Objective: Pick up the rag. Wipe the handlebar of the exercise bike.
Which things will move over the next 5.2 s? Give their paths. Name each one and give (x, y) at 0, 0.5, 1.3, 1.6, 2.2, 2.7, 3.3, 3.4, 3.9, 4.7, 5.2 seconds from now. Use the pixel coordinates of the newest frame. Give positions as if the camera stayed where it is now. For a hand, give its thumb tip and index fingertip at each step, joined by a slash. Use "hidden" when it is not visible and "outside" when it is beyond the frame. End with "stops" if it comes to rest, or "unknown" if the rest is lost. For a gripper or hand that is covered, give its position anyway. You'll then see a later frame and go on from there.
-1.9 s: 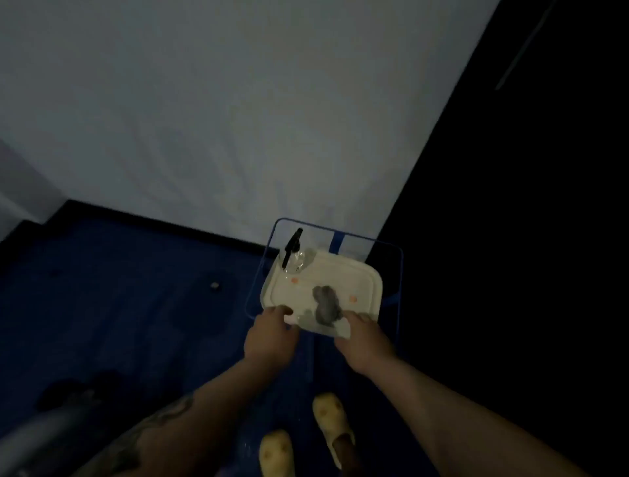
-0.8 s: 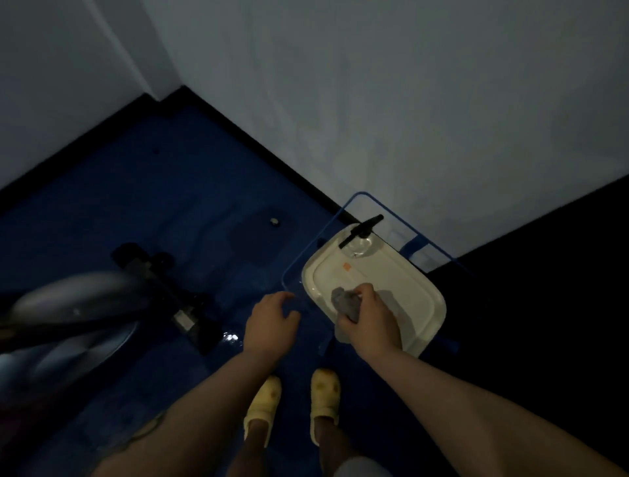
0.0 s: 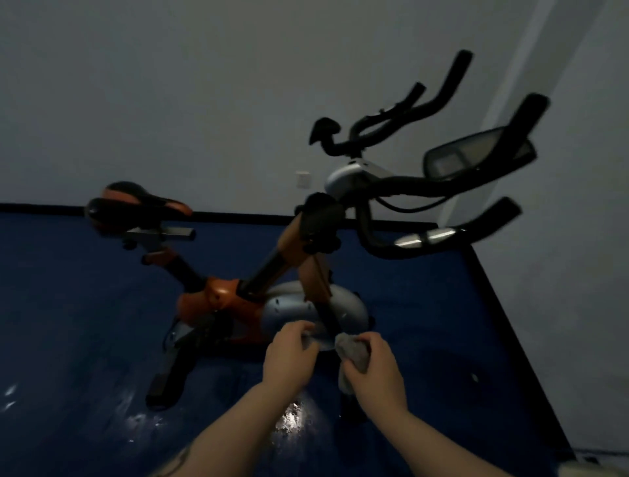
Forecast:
gray rag: (352, 357) (276, 287) (333, 195) (328, 214) (320, 202) (321, 223) (320, 228) (328, 214) (303, 220) (336, 222) (337, 212)
left hand: (313, 342)/(314, 324) (251, 282)/(256, 266) (315, 186)/(326, 176) (312, 192)/(322, 182) (310, 198)/(318, 193) (316, 201)/(330, 190) (313, 208)/(328, 187) (310, 202)/(322, 183) (303, 191)/(314, 183) (312, 196)/(322, 188) (324, 200)/(336, 192)
right hand: (344, 361)/(352, 346) (264, 287)/(276, 271) (318, 187)/(340, 166) (309, 230)/(322, 203) (311, 202)/(320, 193) (319, 219)/(326, 204) (308, 236)/(319, 218) (318, 212)/(330, 198) (294, 228)/(302, 215) (329, 222)/(338, 205) (326, 208)/(335, 194)

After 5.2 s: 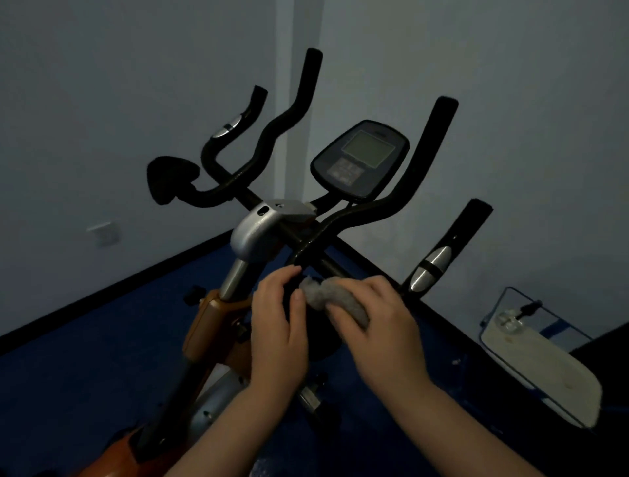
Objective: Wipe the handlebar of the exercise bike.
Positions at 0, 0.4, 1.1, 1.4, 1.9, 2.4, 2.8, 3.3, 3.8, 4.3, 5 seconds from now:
gray rag: (335, 298) (351, 284) (367, 302) (403, 280) (452, 252) (444, 243) (461, 200) (480, 223) (394, 282) (345, 282) (334, 272)
left hand: (299, 291)/(302, 269) (305, 269)/(309, 255) (331, 267)/(339, 249) (372, 247)/(382, 237) (379, 259)/(383, 248) (377, 259)/(380, 249) (373, 260)/(377, 251) (376, 258)/(379, 251) (364, 251)/(372, 244) (298, 261)/(298, 256) (298, 262)/(300, 252)
right hand: (328, 305)/(323, 279) (344, 287)/(343, 275) (382, 307)/(360, 285) (400, 286)/(401, 268) (467, 251)/(453, 233) (454, 243)/(452, 223) (471, 198)/(474, 188) (482, 230)/(469, 231) (403, 297)/(400, 270) (342, 285)/(346, 257) (331, 278)/(336, 265)

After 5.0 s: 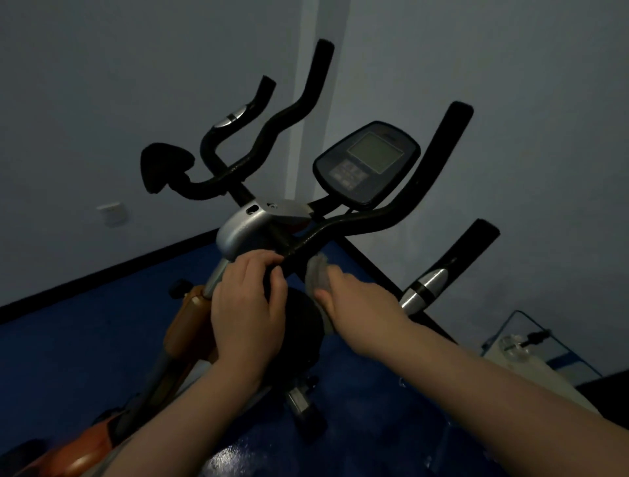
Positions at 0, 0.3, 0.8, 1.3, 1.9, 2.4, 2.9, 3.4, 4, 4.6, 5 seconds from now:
gray rag: (318, 282) (369, 264) (263, 264) (272, 260) (258, 267) (313, 235) (335, 211) (307, 212) (348, 220) (348, 215) (350, 222)
left hand: (276, 270)/(282, 259) (275, 269)/(280, 262) (268, 268)/(256, 280) (283, 282)/(262, 283) (276, 279)/(264, 285) (285, 269)/(279, 261) (290, 268)/(284, 255) (302, 259)/(304, 238) (291, 255)/(295, 243) (290, 256)/(294, 244) (272, 239)/(286, 239)
right hand: (313, 290)/(323, 275) (365, 255)/(377, 269) (277, 272)/(263, 261) (280, 268)/(268, 259) (271, 274)/(264, 271) (328, 244)/(314, 239) (346, 216)/(339, 203) (321, 221)/(310, 208) (343, 214)/(336, 202) (346, 208)/(349, 187) (347, 218)/(348, 200)

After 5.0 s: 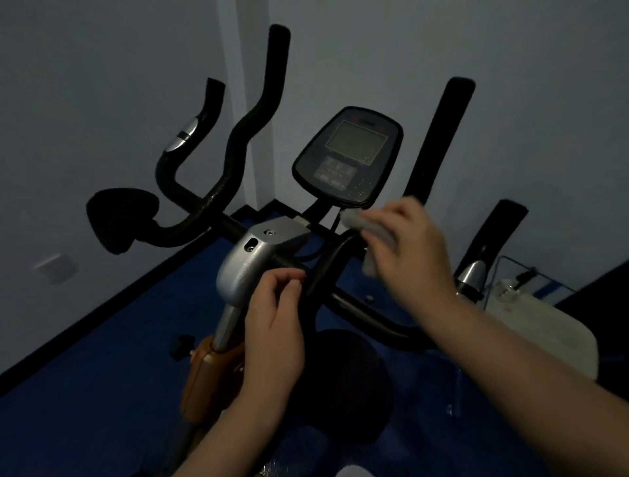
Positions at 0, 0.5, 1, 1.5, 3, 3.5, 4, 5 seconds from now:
gray rag: (370, 234) (396, 225) (383, 235) (433, 169) (432, 183) (417, 204) (425, 126) (423, 209)
left hand: (294, 280)/(310, 275) (352, 208)/(363, 205) (344, 201)/(361, 221) (355, 200)/(369, 217) (380, 199)/(387, 199) (370, 197)/(382, 200) (372, 201)/(378, 211) (346, 220)/(360, 223)
right hand: (366, 231)/(361, 210) (398, 223)/(391, 201) (384, 218)/(368, 199) (439, 161)/(426, 142) (439, 169)/(446, 135) (417, 177)/(402, 170) (426, 133)/(418, 117) (427, 177)/(418, 166)

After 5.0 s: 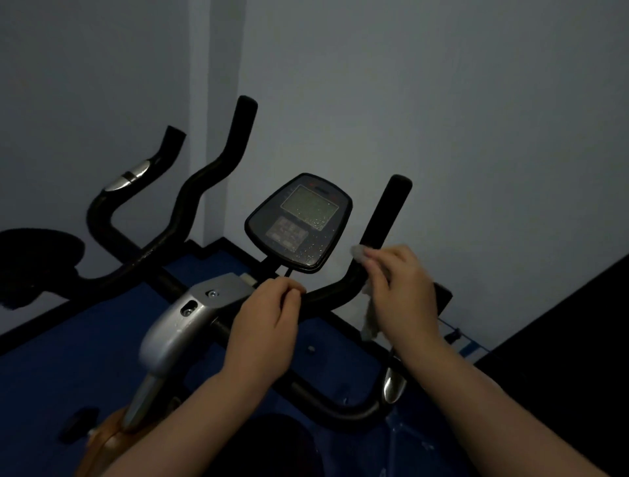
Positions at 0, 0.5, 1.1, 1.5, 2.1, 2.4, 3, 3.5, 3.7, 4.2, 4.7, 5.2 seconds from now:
gray rag: (368, 285) (319, 317) (264, 374) (292, 326) (341, 281) (377, 258) (387, 211) (345, 286) (266, 332) (273, 305) (215, 342) (217, 337)
left hand: (295, 290)/(309, 293) (259, 333)/(274, 331) (224, 375)/(244, 372) (235, 374)/(249, 371) (246, 337)/(262, 331) (304, 283)/(316, 278) (318, 282)/(328, 285) (263, 334)/(275, 327) (242, 372)/(255, 360) (226, 382)/(239, 380) (227, 386)/(234, 380) (231, 388)/(237, 383)
right hand: (373, 257)/(365, 245) (323, 298)/(316, 279) (260, 363)/(236, 352) (288, 332)/(276, 313) (335, 274)/(330, 256) (386, 238)/(388, 217) (413, 190)/(427, 174) (354, 271)/(346, 259) (263, 334)/(249, 323) (269, 306)/(256, 294) (209, 340)/(202, 331) (220, 335)/(213, 327)

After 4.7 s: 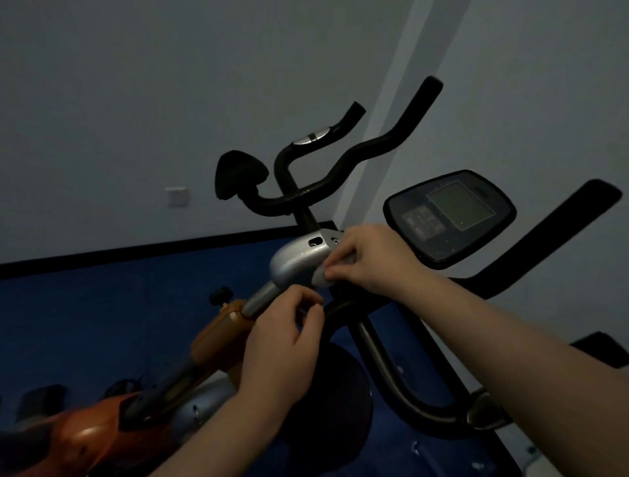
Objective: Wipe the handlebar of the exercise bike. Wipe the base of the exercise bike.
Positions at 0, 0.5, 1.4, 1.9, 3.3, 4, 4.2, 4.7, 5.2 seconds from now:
gray rag: (324, 274) (327, 272) (326, 276) (328, 272) outside outside hidden hidden hidden
left hand: (321, 305)/(327, 306) (323, 308)/(329, 309) (323, 308)/(329, 309) (318, 307)/(328, 311) outside outside unknown
right hand: (320, 270)/(318, 261) (330, 271)/(327, 263) (322, 271)/(319, 264) (323, 267)/(323, 260) outside outside unknown

